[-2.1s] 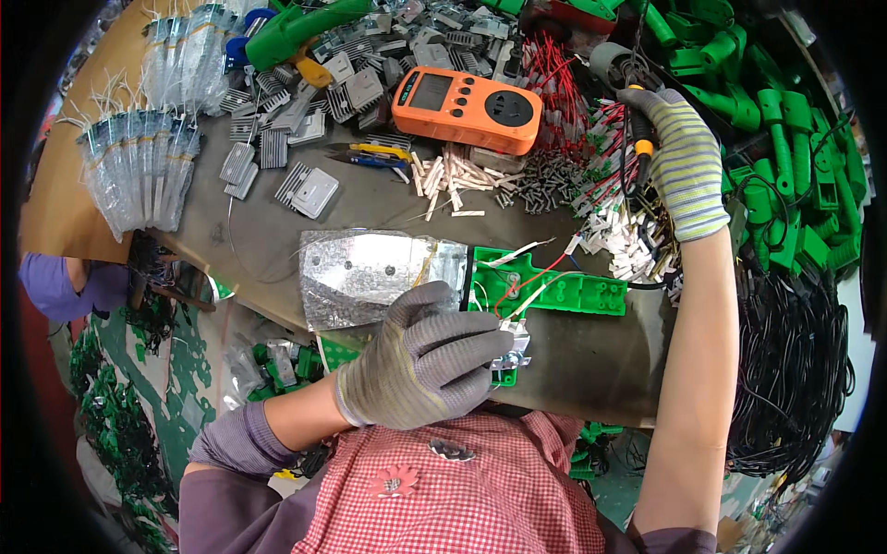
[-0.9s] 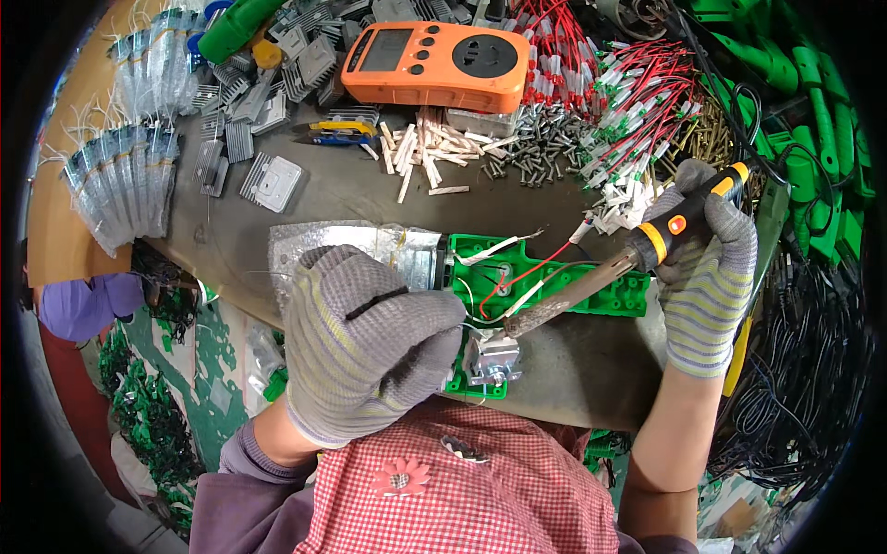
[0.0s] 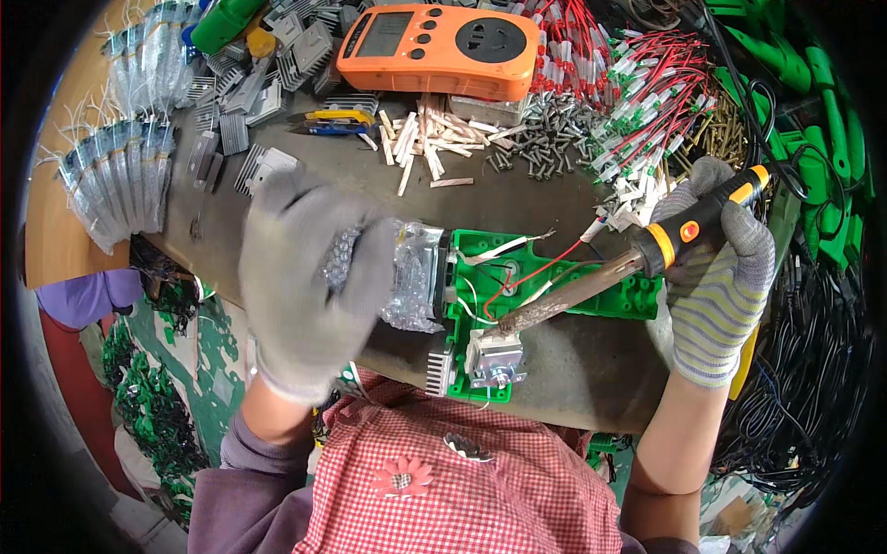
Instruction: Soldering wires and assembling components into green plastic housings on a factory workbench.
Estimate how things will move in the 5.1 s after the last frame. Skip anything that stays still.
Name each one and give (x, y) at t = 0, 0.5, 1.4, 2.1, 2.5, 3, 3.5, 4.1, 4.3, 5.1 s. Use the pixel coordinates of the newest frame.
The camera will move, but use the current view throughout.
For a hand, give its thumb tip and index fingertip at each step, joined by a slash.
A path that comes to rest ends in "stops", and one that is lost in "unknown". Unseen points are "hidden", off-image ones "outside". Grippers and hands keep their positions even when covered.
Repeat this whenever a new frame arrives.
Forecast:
black and orange soldering iron: (650, 251) (651, 254) (652, 257) (661, 268) (666, 271) (670, 275) (701, 343) (699, 343) (698, 343) (697, 332)
white sleeved lead wire: (495, 251) (495, 261) (491, 305) hidden hidden hidden hidden hidden hidden hidden
left hand: (398, 265)/(388, 236) (472, 274)/(477, 240) (474, 282)/(476, 287) (472, 316)/(478, 304) (462, 321)/(486, 307) (454, 329)/(482, 311) (459, 330)/(480, 324) (461, 346)/(481, 333) (459, 349)/(481, 333) (461, 331)/(483, 319)
right hand: (740, 210)/(698, 177) (740, 214)/(698, 180) (743, 222)/(703, 183) (752, 233)/(714, 196) (757, 247)/(716, 198) (759, 236)/(728, 204) (770, 327)/(749, 296) (761, 327)/(747, 289) (761, 332)/(747, 286) (761, 321)/(744, 289)

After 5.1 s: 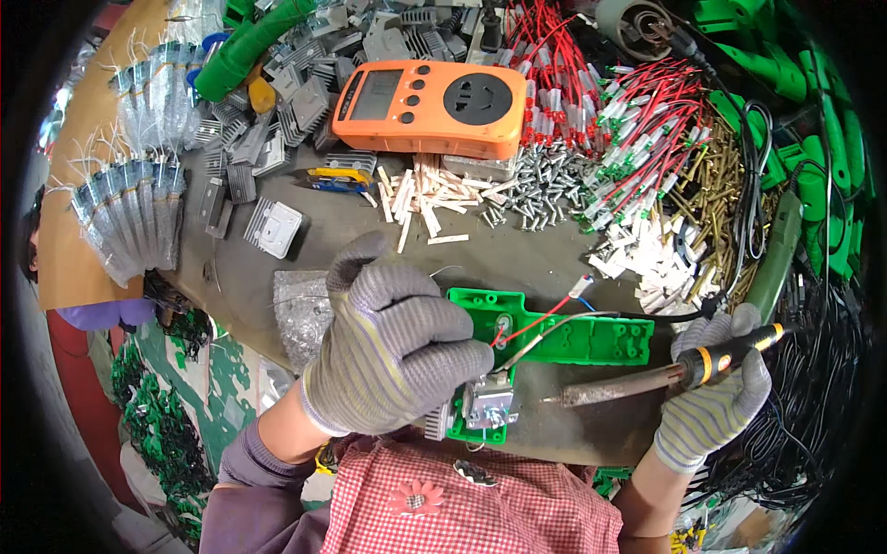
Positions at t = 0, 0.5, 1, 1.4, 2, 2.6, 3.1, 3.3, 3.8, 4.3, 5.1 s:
black and orange soldering iron: (693, 367) (690, 353) (695, 353) (672, 384) (682, 378) (666, 323) (660, 322) (658, 323) (667, 323) (698, 365) (653, 453)
metal thermostat switch: (491, 402) (483, 387) (457, 401) (471, 400) (500, 411) (500, 411) (500, 411) (500, 411) (500, 411) (473, 406) (477, 404)
thin solder wire: (270, 308) (270, 308) (270, 308) (270, 308) (353, 281) (274, 331) (278, 321) (277, 320) (302, 299) (322, 283) (322, 283)
left hand: (457, 379)/(476, 368) (455, 433)/(485, 420) (431, 424)/(462, 432) (443, 423)/(463, 425) (395, 274)/(393, 255) (454, 381)/(476, 364) (466, 390)/(494, 362) (468, 389)/(498, 365) (349, 290)/(322, 249) (461, 434)/(459, 421) (468, 432)/(460, 417)
right hand: (757, 353)/(741, 320) (761, 345)/(739, 320) (765, 349)/(737, 327) (742, 382)/(726, 347) (752, 378)/(733, 341) (742, 292)/(705, 271) (739, 292)/(705, 272) (737, 292)/(703, 272) (740, 298)/(706, 280) (764, 359)/(735, 340) (722, 489)/(731, 438)

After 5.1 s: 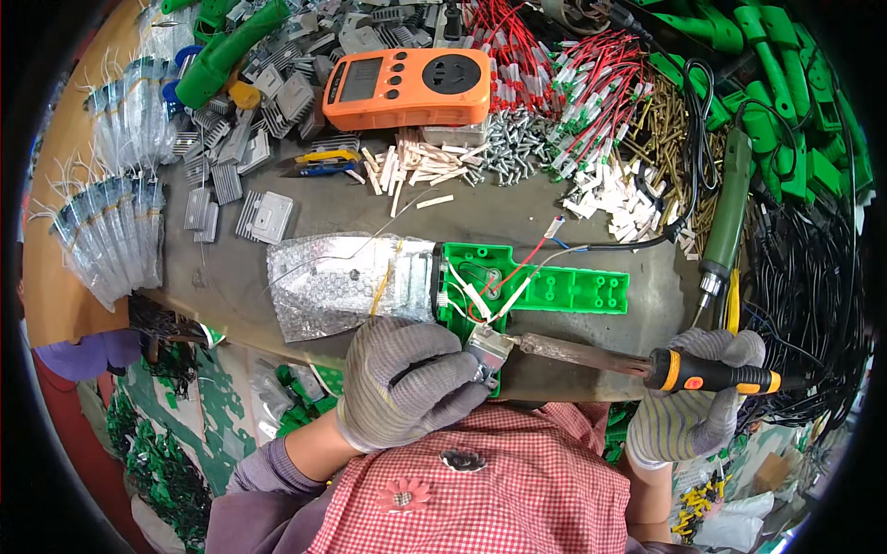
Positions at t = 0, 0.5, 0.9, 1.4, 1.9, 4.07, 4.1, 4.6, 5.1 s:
black and orange soldering iron: (663, 370) (658, 357) (655, 361) (657, 362) (654, 369) (660, 363) (661, 363) (644, 359) (677, 348)
thin solder wire: (319, 259) (319, 259) (350, 239) (390, 214) (386, 230) (312, 269) stops
brown wire with white sleeve: (514, 296) (514, 296) (514, 296) (514, 296) (514, 296) (532, 302) stops
left hand: (481, 388)/(474, 367) (481, 409)/(468, 370) (392, 245)/(387, 233) (382, 195)/(382, 166) (382, 243)/(373, 228) (503, 322)/(559, 253) (501, 320)/(560, 253) (497, 314)/(557, 239) (504, 328)/(563, 256)
right hand: (740, 383)/(731, 343) (733, 362)/(720, 335) (726, 374)/(714, 342) (727, 376)/(714, 347) (724, 382)/(716, 352) (722, 377)/(722, 338) (726, 378)/(726, 339) (715, 373)/(714, 337) (736, 340)/(723, 314)

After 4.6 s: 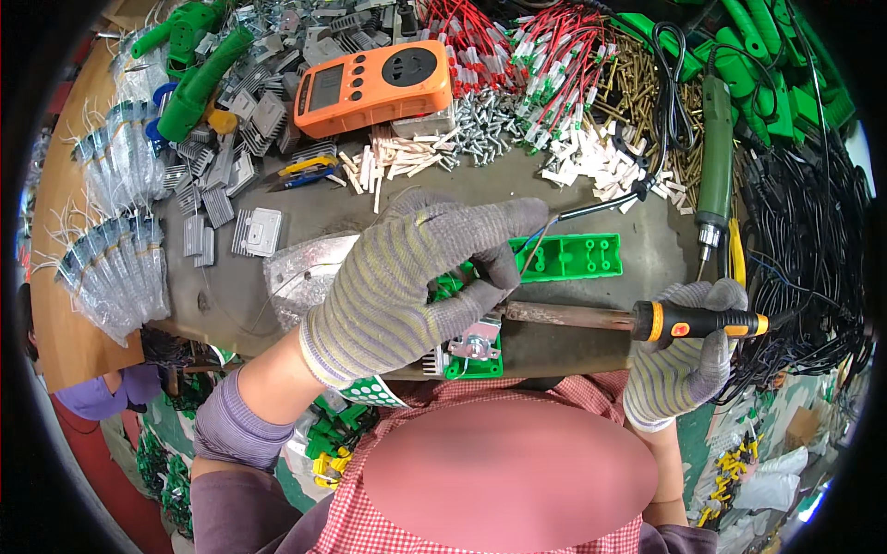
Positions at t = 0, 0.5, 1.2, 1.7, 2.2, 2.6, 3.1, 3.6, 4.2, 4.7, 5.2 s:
black and orange soldering iron: (647, 321) (681, 306) (679, 305) (683, 303) (751, 145) outside (638, 12) outside outside stops
metal thermostat switch: (475, 341) (475, 341) (475, 341) (475, 341) (475, 341) (475, 341) (475, 341) (475, 341) (475, 341) (482, 329) (488, 328)
brown wire with white sleeve: (520, 277) (523, 279) (522, 275) (520, 277) (523, 280) (526, 274) (526, 275) (520, 272) (511, 286) (503, 299) (504, 303)
left hand: (490, 294)/(536, 209) (499, 307)/(543, 224) (495, 309)/(544, 226) (493, 303)/(541, 225) (497, 318)/(543, 237) (496, 311)/(540, 228) (499, 315)/(543, 235) (499, 317)/(536, 234) (497, 314)/(545, 231) (471, 384)/(490, 354) (483, 377)/(494, 358)
right hand: (725, 327)/(720, 291) (743, 291)/(727, 267) (736, 291)/(725, 266) (745, 286)/(727, 265) (800, 200)/(784, 157) (627, 44)/outside (669, 43)/(678, 19) (632, 20)/outside (603, 175)/(586, 144) (519, 298)/(507, 278) (522, 290)/(516, 282)

